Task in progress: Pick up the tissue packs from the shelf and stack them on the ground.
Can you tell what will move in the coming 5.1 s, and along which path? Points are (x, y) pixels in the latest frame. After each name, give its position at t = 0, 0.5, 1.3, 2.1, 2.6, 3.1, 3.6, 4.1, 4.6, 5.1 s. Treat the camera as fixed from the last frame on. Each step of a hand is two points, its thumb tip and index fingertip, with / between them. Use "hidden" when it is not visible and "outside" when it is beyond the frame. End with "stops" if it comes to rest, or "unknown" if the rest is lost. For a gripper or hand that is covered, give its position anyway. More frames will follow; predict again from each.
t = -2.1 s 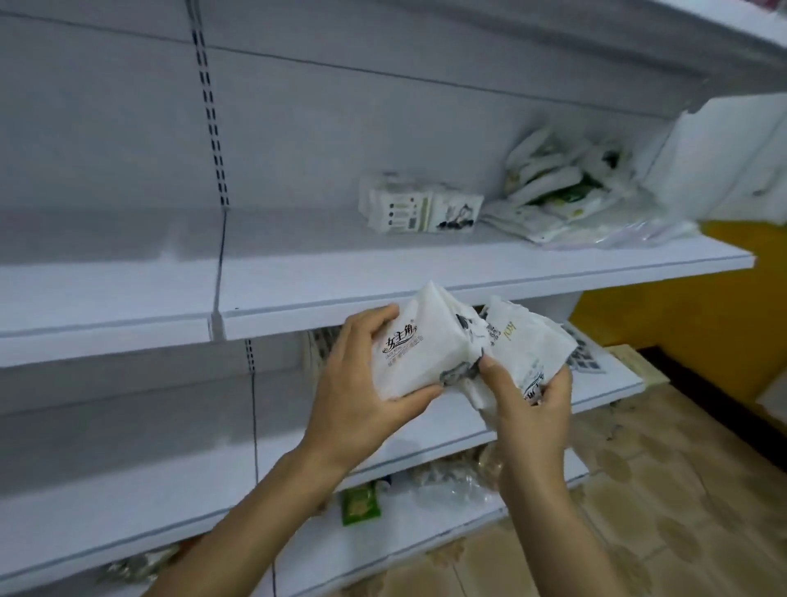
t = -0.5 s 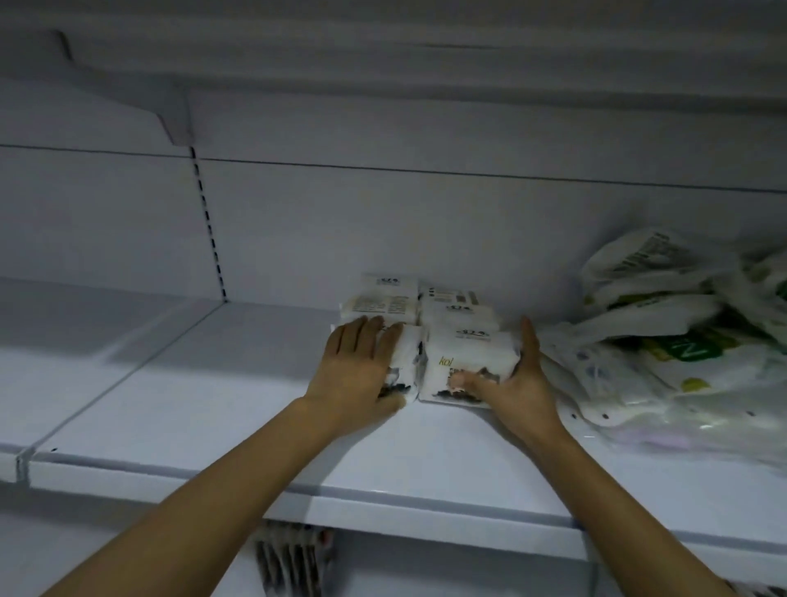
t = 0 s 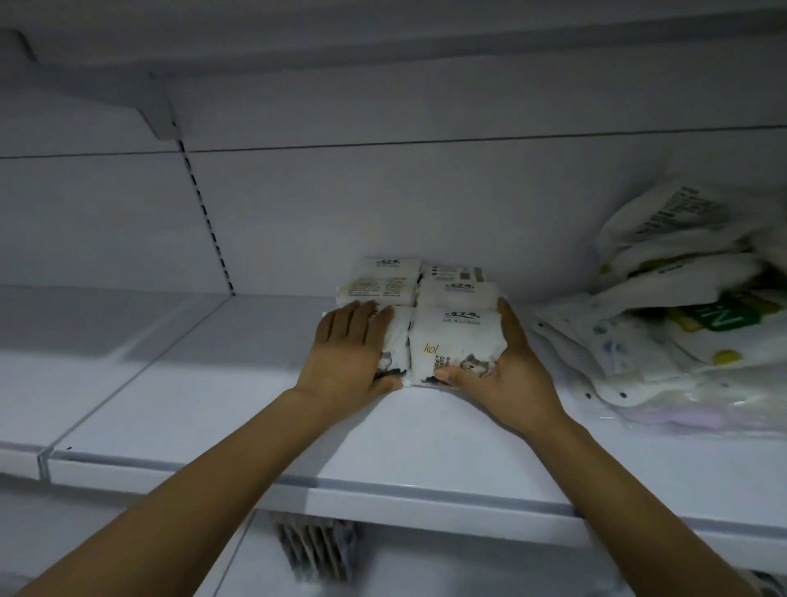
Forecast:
white tissue pack: (375, 345) (354, 342) stops
left hand: (394, 393)/(377, 323) (283, 384)/(276, 307) outside outside outside outside outside outside outside outside
right hand: (435, 377)/(496, 293) (299, 357)/(339, 296) outside outside outside outside outside outside outside outside

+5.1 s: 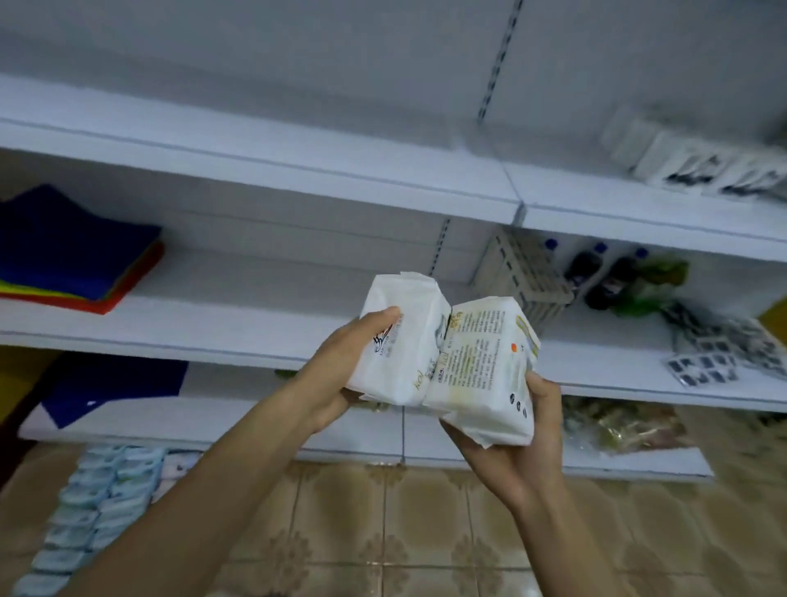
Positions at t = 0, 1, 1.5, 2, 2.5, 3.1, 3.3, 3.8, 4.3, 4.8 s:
white tissue pack: (400, 341) (586, 162) (577, 134) (579, 111) (601, 99) (601, 99) (601, 99) hidden hidden hidden
white tissue pack: (486, 369) (712, 171) (663, 140) (666, 87) (601, 132) stops
left hand: (407, 317)/(414, 324) (588, 161)/(586, 131) (585, 133)/(560, 101) (577, 100)/(531, 108) (596, 147)/(569, 141) (592, 150)/(553, 117) (614, 153)/(565, 121) (470, 234)/(415, 184) (204, 467)/(94, 425) (88, 485)/outside
right hand: (511, 367)/(467, 346) (724, 174)/(701, 173) (655, 159)/(675, 130) (644, 121)/(662, 68) (653, 115)/(651, 105) (655, 115)/(643, 119) (669, 99)/(648, 106) (489, 197)/(465, 188) (238, 434)/(197, 374) (138, 429)/(125, 396)

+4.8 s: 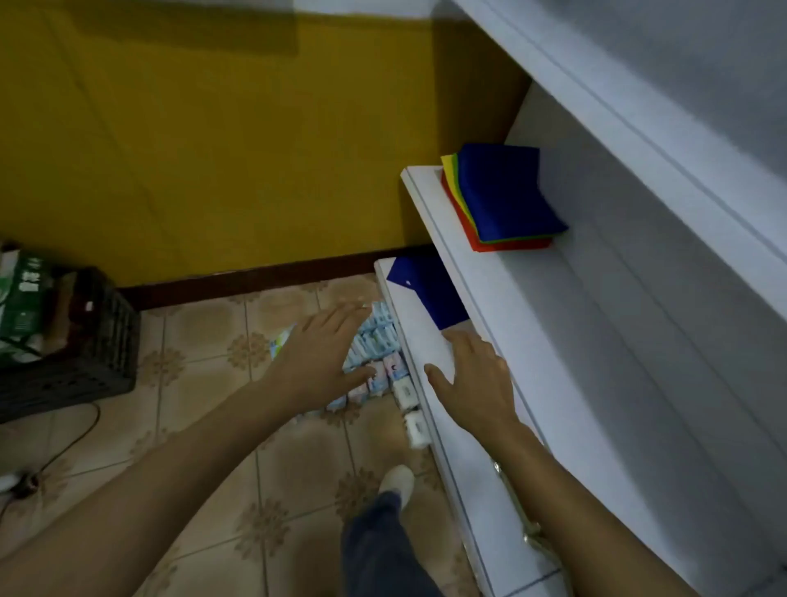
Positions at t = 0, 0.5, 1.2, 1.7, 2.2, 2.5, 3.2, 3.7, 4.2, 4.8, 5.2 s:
white tissue pack: (405, 393) (405, 393) (405, 393) (390, 376) (384, 240) (398, 147) outside hidden hidden hidden hidden
white tissue pack: (417, 428) (417, 428) (416, 425) (407, 419) (426, 245) (459, 170) outside hidden hidden hidden hidden
left hand: (379, 363)/(370, 300) (362, 382)/(356, 369) (404, 397)/(397, 409) (383, 381)/(382, 385) (373, 254)/(376, 258) (398, 159)/(382, 150) outside unknown
right hand: (428, 362)/(445, 332) (416, 404)/(425, 403) (405, 432)/(417, 433) (407, 418)/(410, 423) (415, 261)/(418, 266) (436, 189)/(438, 202) unknown

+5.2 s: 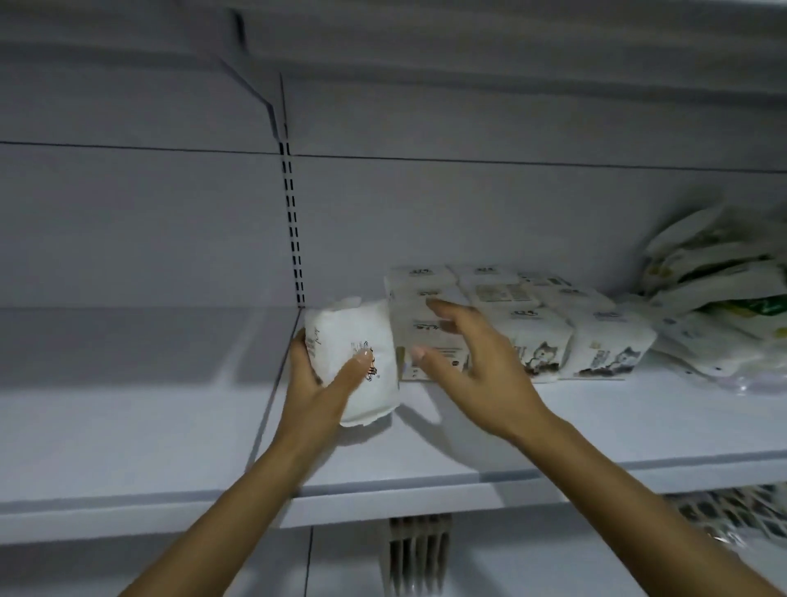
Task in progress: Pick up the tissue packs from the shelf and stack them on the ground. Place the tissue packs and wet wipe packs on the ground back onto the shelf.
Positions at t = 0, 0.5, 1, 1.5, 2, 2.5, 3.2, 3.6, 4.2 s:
white tissue pack: (353, 362) (539, 356) (528, 377) (521, 370) stops
left hand: (370, 347)/(336, 322) (441, 383)/(426, 325) (446, 372)/(426, 314) (457, 388)/(414, 321) outside unknown
right hand: (409, 348)/(425, 291) (562, 397)/(567, 317) (572, 392)/(570, 340) (561, 398)/(591, 333) outside unknown

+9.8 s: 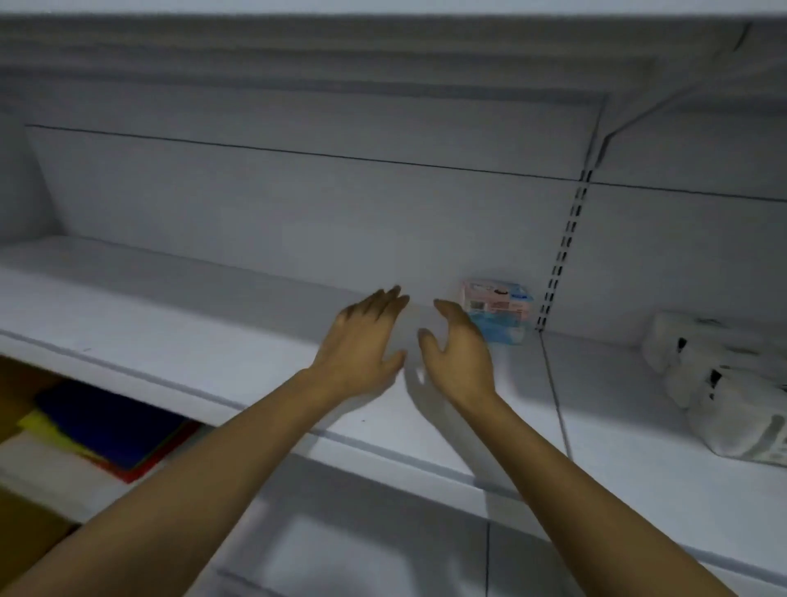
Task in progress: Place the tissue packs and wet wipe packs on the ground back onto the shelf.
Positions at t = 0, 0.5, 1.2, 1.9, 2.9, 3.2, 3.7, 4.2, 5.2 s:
pink and blue wipe pack: hidden outside outside outside outside outside outside outside (493, 358)
left hand: (406, 352)/(403, 293) outside outside outside outside outside outside outside (486, 366)/(475, 327)
right hand: (424, 329)/(436, 299) (29, 478)/(33, 413) outside outside outside outside outside outside (492, 359)/(520, 334)

